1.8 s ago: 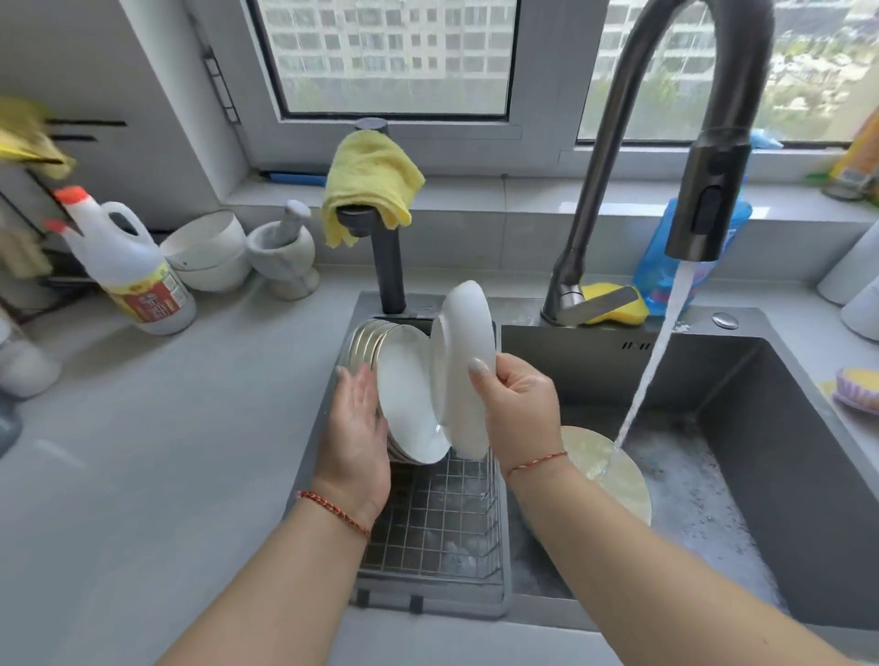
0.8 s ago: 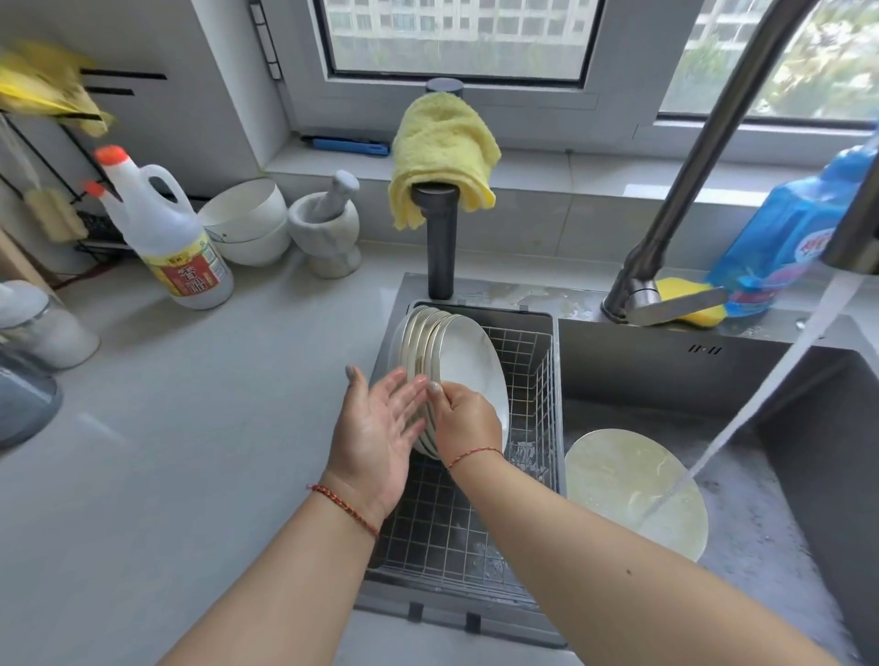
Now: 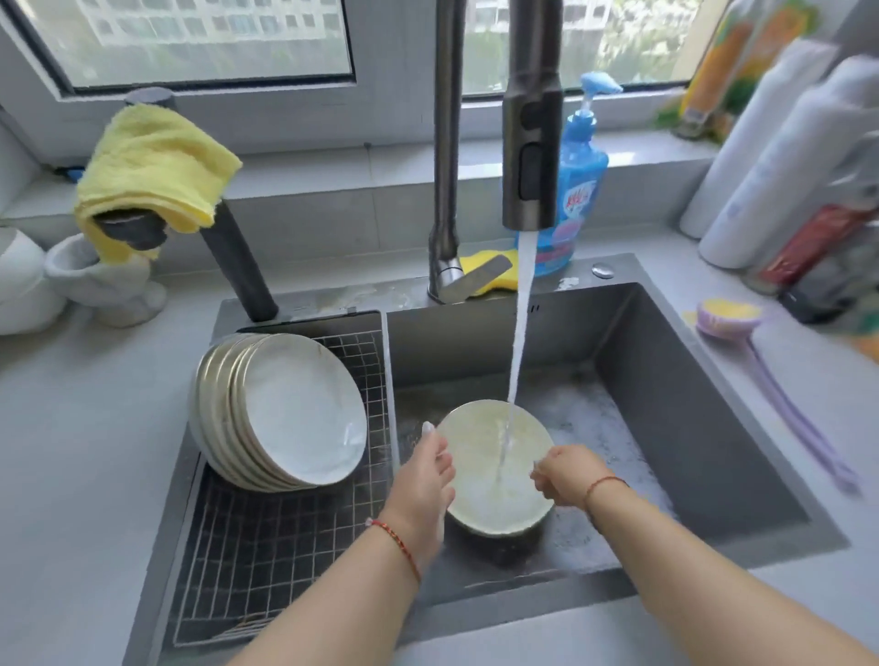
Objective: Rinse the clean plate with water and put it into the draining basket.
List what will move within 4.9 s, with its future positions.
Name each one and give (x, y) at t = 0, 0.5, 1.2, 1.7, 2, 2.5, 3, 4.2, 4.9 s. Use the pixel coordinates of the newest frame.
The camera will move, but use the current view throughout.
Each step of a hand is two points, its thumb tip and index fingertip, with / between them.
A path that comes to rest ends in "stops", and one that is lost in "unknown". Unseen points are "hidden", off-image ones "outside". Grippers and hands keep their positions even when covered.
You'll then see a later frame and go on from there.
white gold-rimmed plate: (494, 467) (494, 467) (505, 461) (519, 465) (529, 427) (515, 427) (504, 428) (552, 439) (546, 436)
left hand: (433, 425)/(446, 442) (443, 420)/(451, 447) (436, 435)/(442, 454) (444, 479)/(447, 471) (472, 460)/(472, 446) (456, 428)/(469, 427) (437, 419)/(458, 422) (464, 409)/(488, 412) (470, 399)/(486, 409)
right hand: (540, 468)/(536, 475) (570, 423)/(566, 445) (563, 428)/(553, 446) (588, 465)/(563, 445) (592, 426)/(571, 394) (585, 434)/(562, 406) (499, 478)/(480, 484) (470, 440)/(450, 404) (546, 530)/(526, 501)

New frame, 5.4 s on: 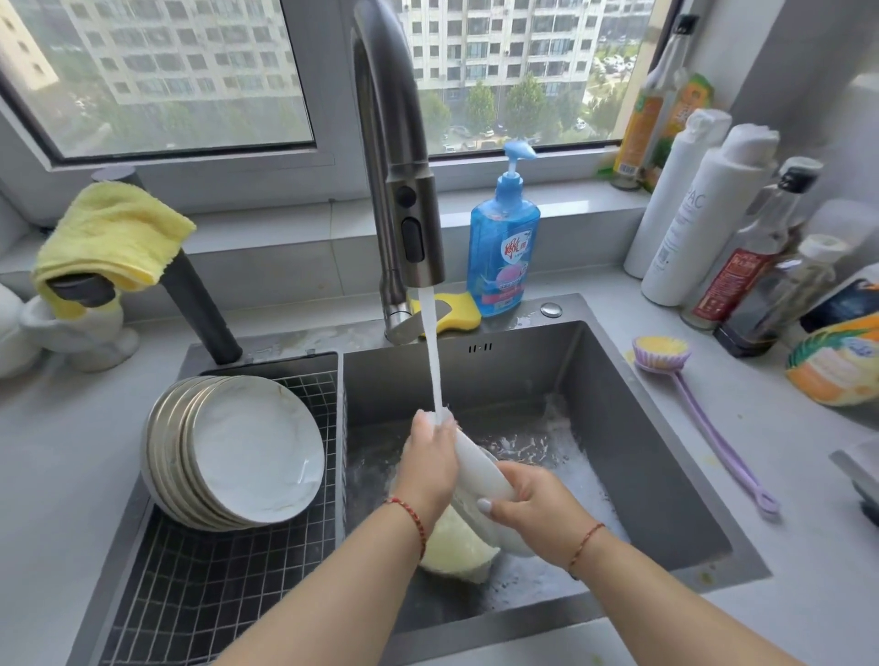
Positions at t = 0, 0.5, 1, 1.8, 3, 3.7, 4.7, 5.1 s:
white gold-rimmed plate: (479, 483) (467, 458) (455, 434) (429, 462) (462, 475) (419, 466) (420, 474) (416, 479)
left hand: (444, 408)/(446, 417) (383, 413)/(425, 434) (388, 408)/(405, 412) (386, 413)/(383, 418) (379, 421)/(416, 428) (344, 423)/(366, 405) (350, 427)/(402, 443) (343, 449)/(369, 463)
right hand: (475, 505)/(469, 491) (506, 466)/(482, 442) (520, 421)/(490, 403) (480, 457)/(451, 443) (416, 523)/(390, 491) (448, 473)/(448, 443) (418, 496)/(401, 488) (417, 484)/(398, 477)

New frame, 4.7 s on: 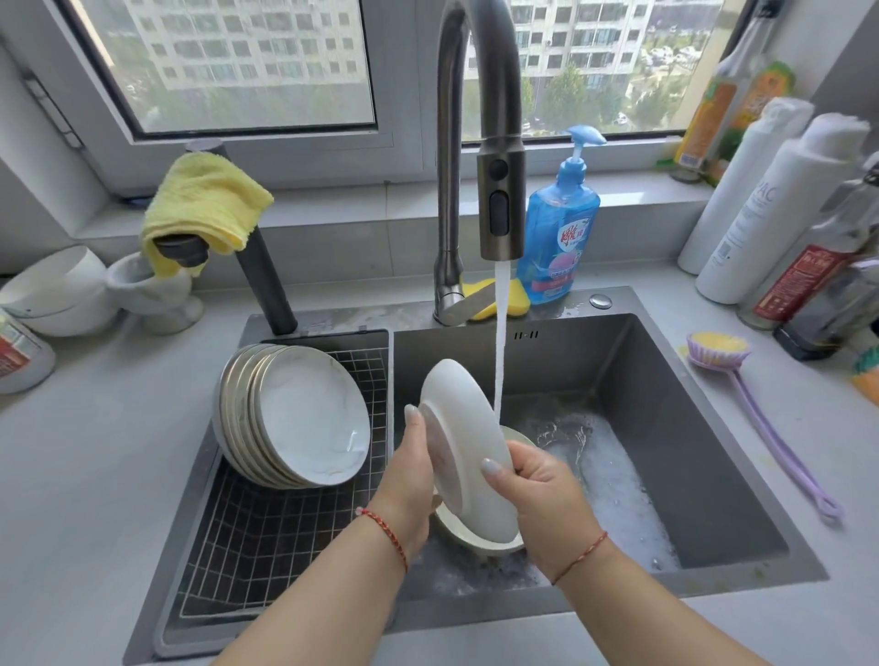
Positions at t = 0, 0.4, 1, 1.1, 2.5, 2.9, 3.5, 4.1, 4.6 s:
white gold-rimmed plate: (468, 450) (466, 454) (388, 393) (361, 400) (317, 408) (324, 415) stops
white gold-rimmed plate: (471, 529) (471, 529) (471, 529) (471, 529) (471, 529) (471, 529) (471, 529) (495, 471) (494, 464)
left hand: (410, 398)/(454, 419) (402, 418)/(421, 436) (278, 405)/(292, 397) (252, 403)/(272, 389) (212, 403)/(252, 390) (405, 448)/(401, 432) (442, 475)/(416, 444) stops
right hand: (480, 465)/(461, 457) (476, 455)/(459, 447) (376, 408)/(358, 405) (346, 408)/(328, 410) (289, 406)/(285, 400) (455, 482)/(455, 504) (555, 505)/(557, 507) (540, 512)/(546, 520) (550, 492)/(548, 493)

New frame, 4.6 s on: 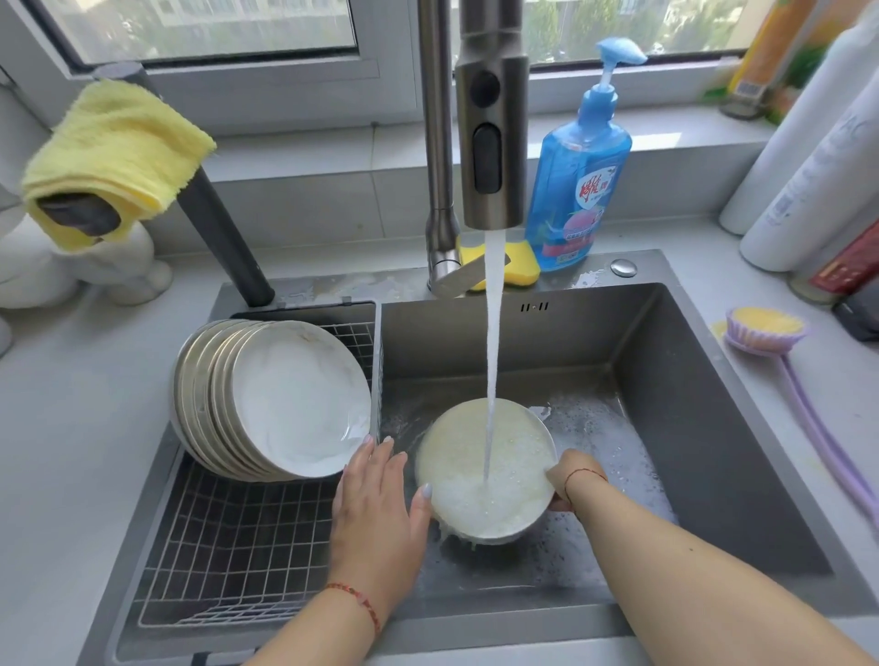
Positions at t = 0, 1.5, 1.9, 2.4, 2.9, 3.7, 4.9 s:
white gold-rimmed plate: (486, 468) (507, 467) (505, 469) (493, 463) (527, 475) (520, 460) (528, 469)
left hand: (425, 473)/(402, 437) (437, 463)/(440, 440) (422, 461)/(434, 448) (411, 434)/(451, 430) (424, 434)/(470, 430) (422, 422)/(455, 413) (448, 367)/(471, 403)
right hand: (555, 483)/(552, 483) (586, 476)/(577, 477) (586, 483)/(575, 482) (544, 484)/(550, 458) (447, 447)/(440, 431) (442, 469)/(432, 455) (547, 497)/(531, 474)

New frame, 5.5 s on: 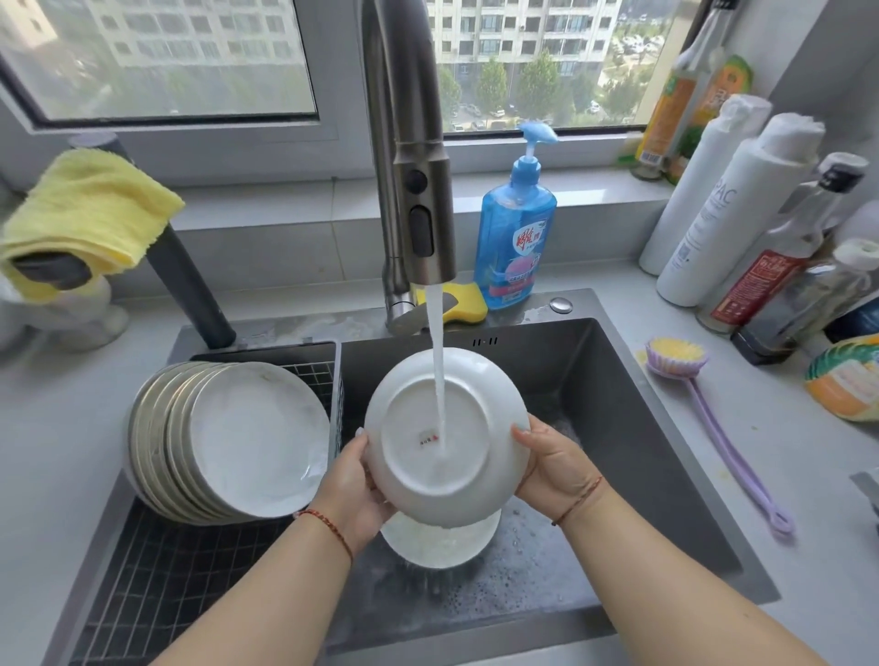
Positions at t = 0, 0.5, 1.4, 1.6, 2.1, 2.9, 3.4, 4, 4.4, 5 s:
white gold-rimmed plate: (446, 437) (417, 437) (476, 481) (469, 480) (434, 475) (403, 475) (391, 467) (400, 471) (282, 411) (236, 423)
left hand: (369, 428)/(396, 437) (346, 402)/(368, 396) (401, 502)/(413, 506) (395, 458)/(394, 468) (376, 424)/(410, 444) (338, 438)/(367, 427) (370, 409)/(352, 398) (269, 430)/(315, 427) (115, 447)/(177, 421) (90, 453)/(161, 435)
right hand: (500, 428)/(474, 402) (478, 432)/(452, 414) (529, 449)/(504, 437) (472, 478)/(467, 462) (390, 520)/(367, 514) (434, 521)/(433, 499) (375, 534)/(374, 533) (408, 457)/(393, 481) (284, 398)/(282, 429) (208, 429)/(209, 467)

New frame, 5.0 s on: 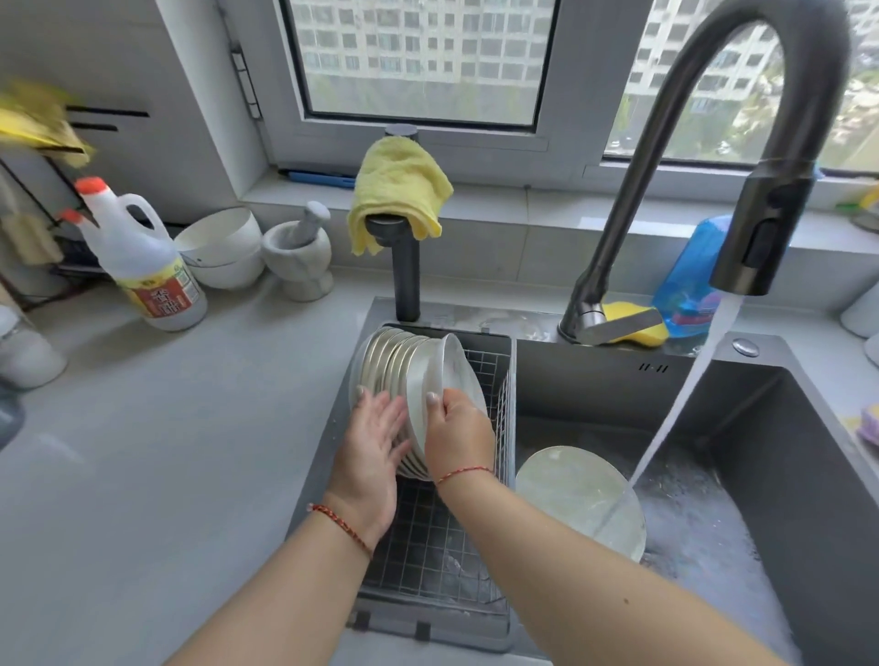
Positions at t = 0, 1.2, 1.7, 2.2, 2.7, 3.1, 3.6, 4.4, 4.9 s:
white gold-rimmed plate: (448, 389) (453, 409) stops
white gold-rimmed plate: (582, 505) (582, 505) (582, 505) (582, 505) (618, 493) (606, 483) (617, 475) (672, 489) (766, 503)
left hand: (361, 384)/(390, 384) (471, 408)/(485, 409) (544, 483)/(553, 477) (551, 538)/(557, 504) (552, 534)/(558, 502) (553, 528)/(558, 500) (547, 531)/(554, 500) (546, 529)/(553, 503) (566, 463)/(547, 452)
right hand: (434, 388)/(439, 421) (513, 434)/(503, 428) (619, 532)/(616, 546) (642, 540)/(647, 545) (632, 568)/(633, 565) (612, 552)/(616, 567) (632, 542)/(627, 550) (661, 534)/(661, 505) (715, 546)/(708, 504)

